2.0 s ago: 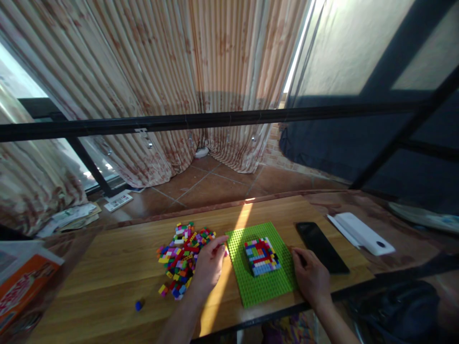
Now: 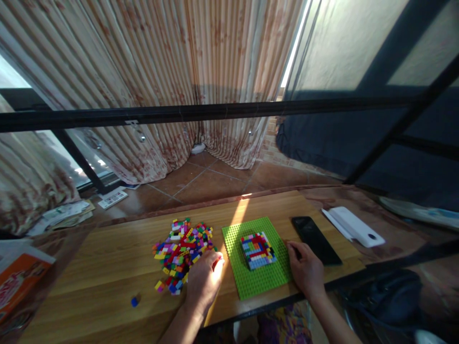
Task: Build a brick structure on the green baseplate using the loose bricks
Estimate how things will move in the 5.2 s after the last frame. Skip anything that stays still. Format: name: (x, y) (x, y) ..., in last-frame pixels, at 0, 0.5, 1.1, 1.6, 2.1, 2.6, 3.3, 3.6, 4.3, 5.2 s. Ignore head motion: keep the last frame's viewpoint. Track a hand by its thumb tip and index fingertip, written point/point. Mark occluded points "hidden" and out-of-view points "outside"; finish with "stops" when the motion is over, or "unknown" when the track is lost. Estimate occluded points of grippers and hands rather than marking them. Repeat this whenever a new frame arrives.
small red brick: (217, 262) (253, 257) (265, 250) hidden hidden hidden hidden hidden hidden hidden
left hand: (218, 260)/(223, 260) (253, 258)/(260, 258) (266, 252)/(268, 254) (270, 255)/(274, 255) (268, 252)/(270, 256) (269, 259)/(271, 259) (262, 266)/(268, 253) (221, 267)/(219, 256) (215, 269)/(221, 264) (216, 262)/(220, 257)

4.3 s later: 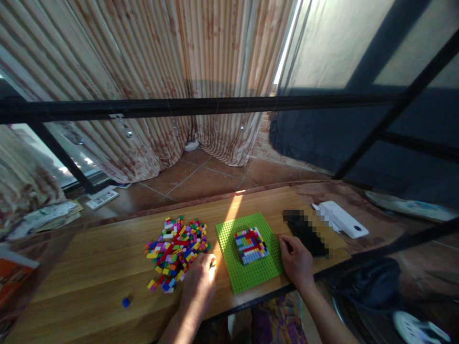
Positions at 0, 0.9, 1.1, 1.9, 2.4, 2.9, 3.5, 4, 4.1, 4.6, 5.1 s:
small yellow-green brick: (213, 263) (211, 256) (211, 254) (212, 259) (213, 258) (210, 254) (230, 255) (248, 257) (256, 256) (265, 248) (266, 249)
left hand: (209, 266)/(215, 260) (209, 259)/(214, 254) (209, 257)/(213, 250) (212, 260)/(217, 264) (217, 260)/(218, 262) (211, 256)/(214, 258) (209, 253)/(212, 251) (245, 260)/(249, 257) (256, 259)/(261, 257) (263, 252)/(266, 252) (264, 251)/(266, 254)

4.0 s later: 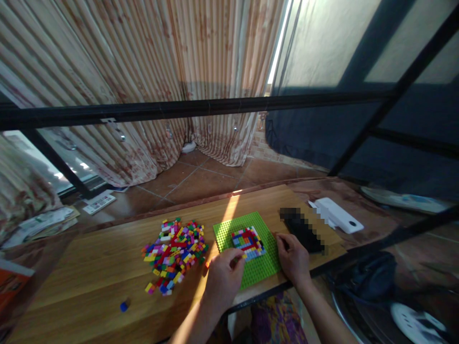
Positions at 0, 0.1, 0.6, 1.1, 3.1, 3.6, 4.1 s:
small yellow-green brick: (245, 256) (253, 255) (262, 246) (263, 248) (257, 245) stops
left hand: (242, 259)/(246, 257) (253, 258)/(258, 256) (260, 251)/(263, 250) (261, 250)/(263, 253) (213, 215)/(204, 213) unknown
right hand: (279, 238)/(275, 238) (279, 238)/(275, 238) (279, 238)/(275, 238) (274, 239)/(272, 241) (259, 244)/(259, 246) (269, 237)/(264, 245) (215, 273)/(210, 271)

